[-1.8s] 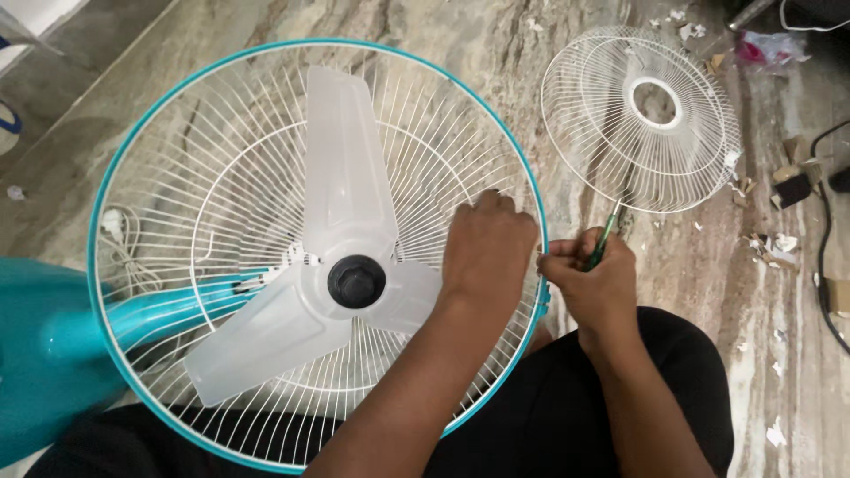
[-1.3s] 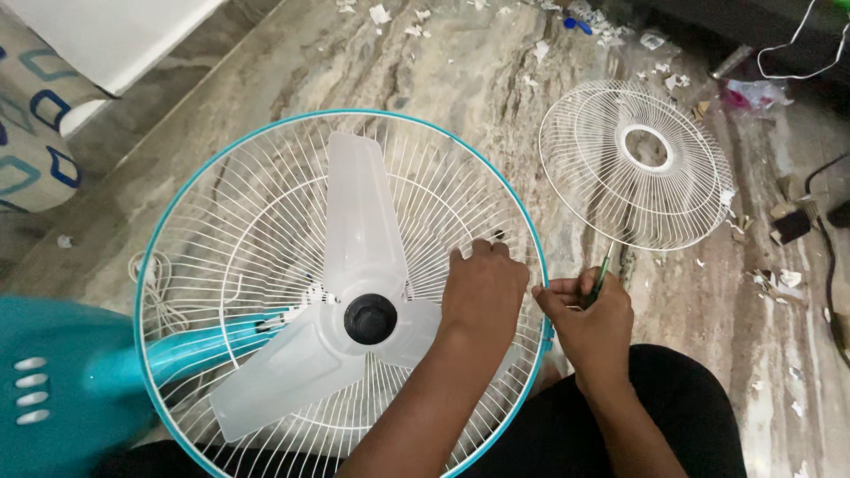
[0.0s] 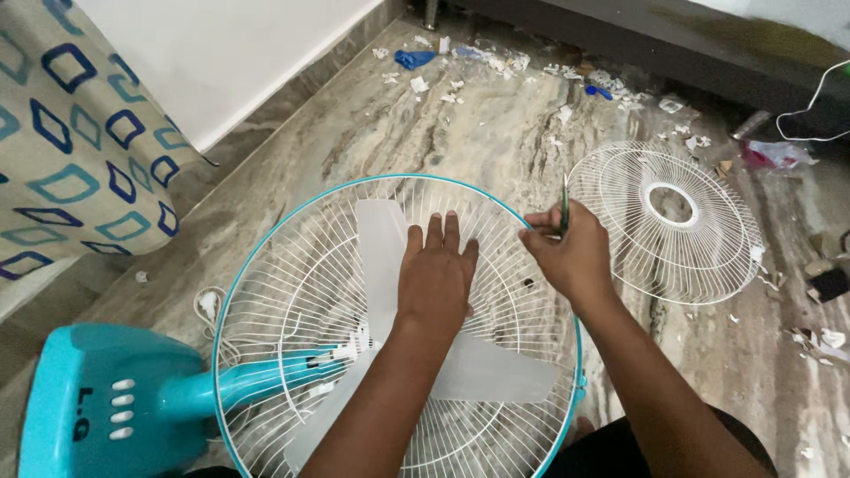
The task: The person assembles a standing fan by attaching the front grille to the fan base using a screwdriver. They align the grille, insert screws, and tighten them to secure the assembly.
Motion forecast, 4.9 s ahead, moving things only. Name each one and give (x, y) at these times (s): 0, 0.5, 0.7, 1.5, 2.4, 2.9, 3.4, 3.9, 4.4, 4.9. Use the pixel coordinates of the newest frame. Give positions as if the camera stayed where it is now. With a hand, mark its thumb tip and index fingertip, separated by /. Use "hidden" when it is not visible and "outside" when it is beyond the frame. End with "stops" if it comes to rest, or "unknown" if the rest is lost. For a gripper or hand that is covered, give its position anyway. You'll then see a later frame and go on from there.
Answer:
green-handled screwdriver: (564, 211) (537, 186) (536, 187) (461, 203) (586, 287) (600, 302) (598, 308) (603, 370) stops
left hand: (463, 309)/(471, 240) (463, 307)/(470, 241) (464, 300)/(471, 239) (374, 310)/(353, 265) (267, 348)/(257, 313) (206, 378)/(205, 362) (203, 384)/(195, 368) (225, 444)/(214, 417) (222, 441)/(211, 418) (235, 446)/(221, 426)
right hand: (524, 230)/(551, 228) (510, 210)/(531, 213) (507, 210)/(528, 208) (442, 230)/(459, 213) (547, 292)/(567, 298) (558, 317)/(584, 317) (554, 318)/(582, 323) (563, 384)/(590, 388) stops

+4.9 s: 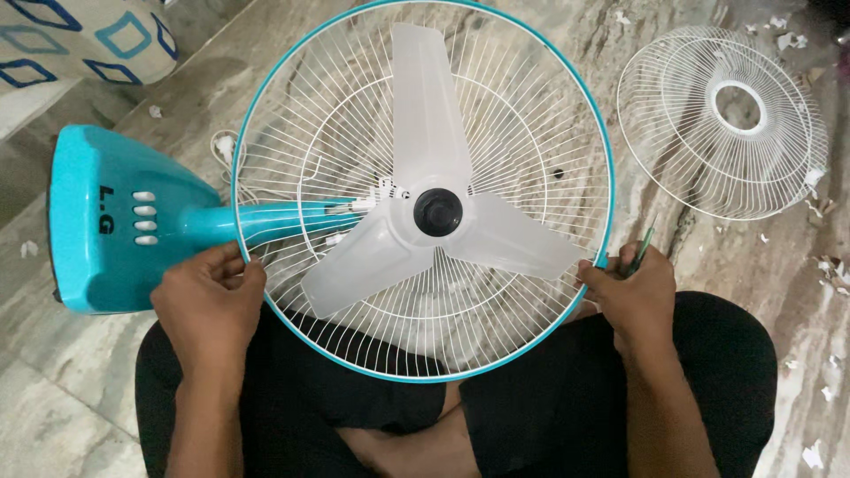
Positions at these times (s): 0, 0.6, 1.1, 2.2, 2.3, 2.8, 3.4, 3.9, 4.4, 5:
white wire front grille: (729, 118) (729, 118) (729, 118) (729, 118) (729, 118) (729, 118) (729, 118) (717, 124) (699, 129) (624, 150)
green-handled screwdriver: (640, 254) (503, 347) (448, 375) (508, 328) (536, 310) (695, 175) (657, 153) (663, 148) (656, 165) (651, 144)
left hand: (257, 262)/(243, 242) (396, 348)/(389, 340) (410, 393)/(415, 391) (455, 329)/(447, 299) (477, 305)/(464, 278) (677, 177)/(659, 146) (658, 195)/(650, 175) (646, 198)/(641, 182) (617, 191)/(629, 171) (615, 210)/(611, 150)
right hand: (584, 264)/(617, 264) (482, 348)/(510, 345) (459, 384)/(459, 374) (482, 332)/(508, 341) (502, 306)/(530, 315) (648, 178)/(676, 204) (654, 148)/(677, 138) (661, 148)/(662, 156) (654, 174)/(688, 151) (643, 152)/(640, 151)

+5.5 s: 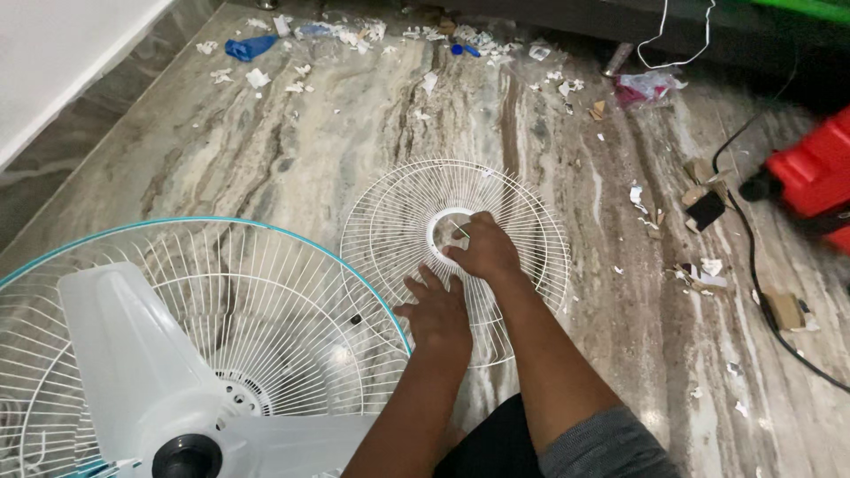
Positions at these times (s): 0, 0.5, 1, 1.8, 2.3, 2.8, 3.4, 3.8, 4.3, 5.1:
white wire front grille: (456, 250) (473, 247) (641, 124) outside outside outside outside outside outside outside
green-handled screwdriver: (462, 231) (469, 241) (415, 301) outside outside (426, 339) (427, 358) (407, 362) (424, 366) (427, 361)
left hand: (456, 329)/(451, 272) (453, 295)/(454, 276) (402, 233)/(322, 167) outside outside outside outside outside outside outside
right hand: (445, 253)/(459, 239) (461, 254)/(475, 250) (514, 176)/(596, 164) outside outside (392, 332)/(411, 353) (355, 348)/(394, 336) (343, 359)/(376, 352) (363, 352)/(374, 360) (368, 344)/(381, 368)

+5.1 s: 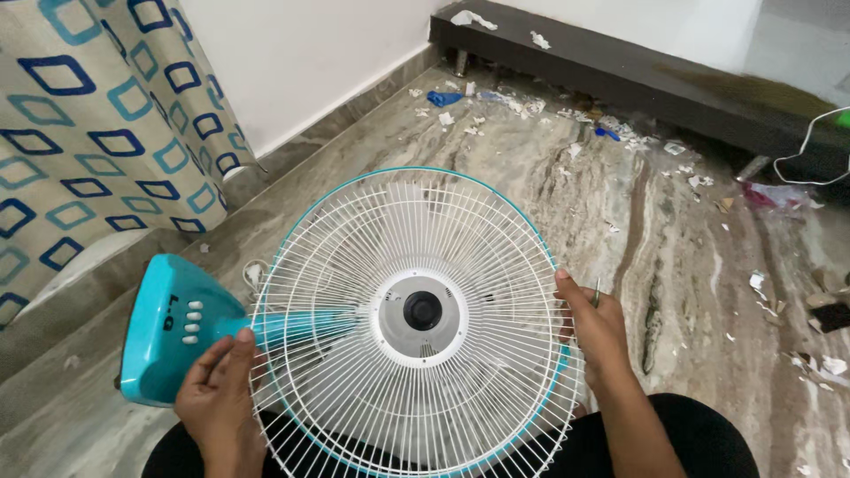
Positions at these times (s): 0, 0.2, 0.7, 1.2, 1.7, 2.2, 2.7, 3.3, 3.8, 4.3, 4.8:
white wire front grille: (418, 323) (426, 331) (442, 334) (436, 330) (419, 323) (414, 327) (418, 328) (418, 330) (418, 318) stops
green-handled screwdriver: (596, 297) (606, 298) (629, 300) (620, 297) (610, 289) (605, 296) (601, 299) (600, 300) (587, 300) stops
left hand: (246, 337)/(228, 337) (247, 342)/(235, 330) (263, 357)/(232, 324) (252, 353)/(227, 330) (242, 342)/(225, 335) (234, 348)/(222, 328) (238, 348)/(226, 331) (246, 347)/(233, 333) (247, 340)/(234, 327) (252, 338)/(235, 326) (257, 337)/(243, 324)
right hand: (562, 274)/(553, 301) (586, 269)/(567, 298) (609, 270)/(595, 299) (594, 266)/(586, 293) (577, 266)/(575, 300) (587, 273)/(569, 311) (580, 276)/(567, 310) (580, 277)/(567, 311) (564, 280)/(570, 314) (558, 281)/(567, 306) (559, 282)/(566, 303)

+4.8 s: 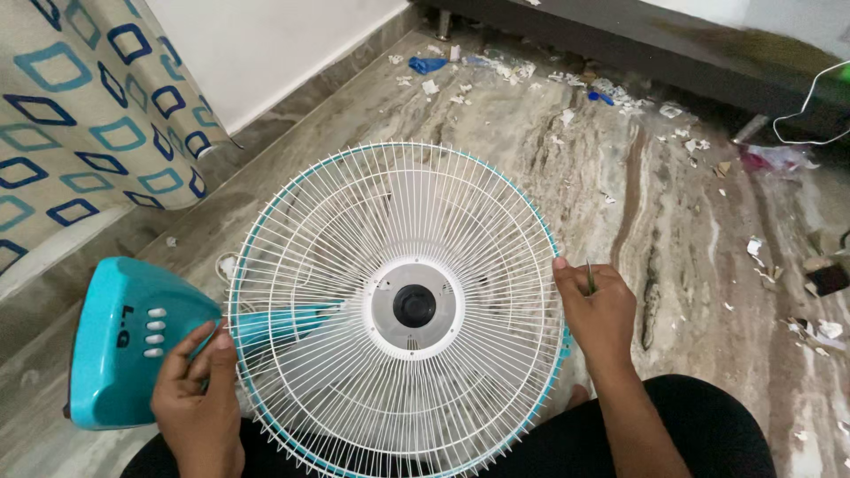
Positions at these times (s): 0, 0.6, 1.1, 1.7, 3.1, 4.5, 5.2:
white wire front grille: (408, 309) (411, 311) (411, 312) (412, 311) (405, 296) (405, 279) (402, 279)
green-handled screwdriver: (590, 283) (594, 278) (608, 280) (608, 281) (602, 305) (527, 431) (540, 431)
teal fan with blades and rear grille: (406, 305) (406, 305) (406, 305) (406, 305) (406, 305) (405, 277) (403, 277)
left hand: (228, 342)/(213, 327) (233, 344)/(223, 329) (235, 342)/(225, 330) (238, 344)/(226, 327) (225, 323)/(246, 333) (251, 387)/(253, 353) (310, 380)/(245, 353)
right hand: (556, 264)/(563, 285) (556, 264)/(564, 273) (561, 266)/(561, 270) (563, 265)/(560, 273) (566, 271)/(561, 265) (553, 369)/(525, 374) (560, 369)/(541, 383)

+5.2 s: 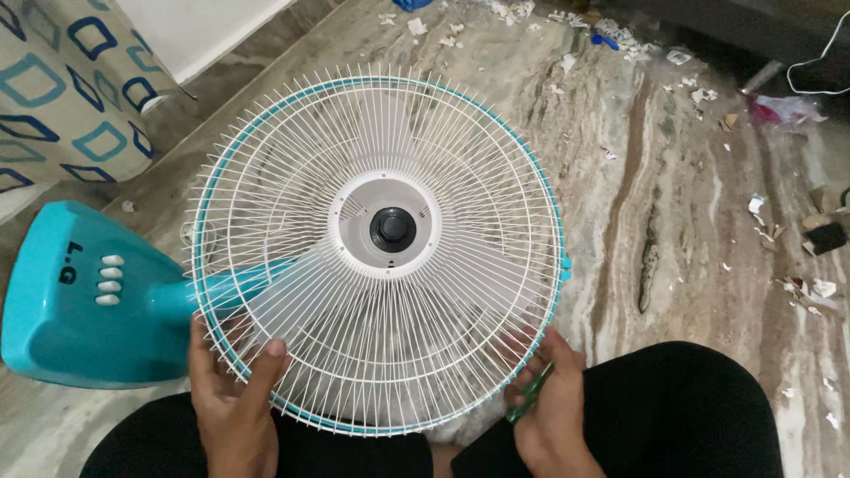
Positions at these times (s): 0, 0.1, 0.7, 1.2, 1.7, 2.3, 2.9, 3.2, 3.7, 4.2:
white wire front grille: (382, 232) (383, 241) (383, 238) (389, 234) (388, 237) (395, 258) (390, 265) (395, 270) stops
green-handled screwdriver: (533, 389) (548, 389) (563, 346) (573, 347) (575, 344) (578, 341) (575, 330) (574, 317) (575, 317) (601, 304)
teal fan with blades and rear grille: (384, 231) (384, 238) (382, 236) (386, 236) (384, 239) (387, 268) stops
left hand: (282, 344)/(210, 317) (283, 349)/(211, 315) (274, 351)/(216, 312) (277, 356)/(218, 316) (278, 356)/(215, 320) (224, 334)/(210, 342) (228, 194)/(205, 170) (195, 162)/(221, 184) (209, 185)/(224, 180) (214, 187)/(224, 189)
right hand: (554, 325)/(534, 340) (568, 321)/(545, 324) (550, 309)/(560, 297) (549, 314)/(564, 293) (552, 308)/(559, 295) (562, 299)/(556, 317) (556, 299)/(569, 297) (561, 295)/(563, 294) (560, 298)/(562, 293) (563, 285)/(585, 271)

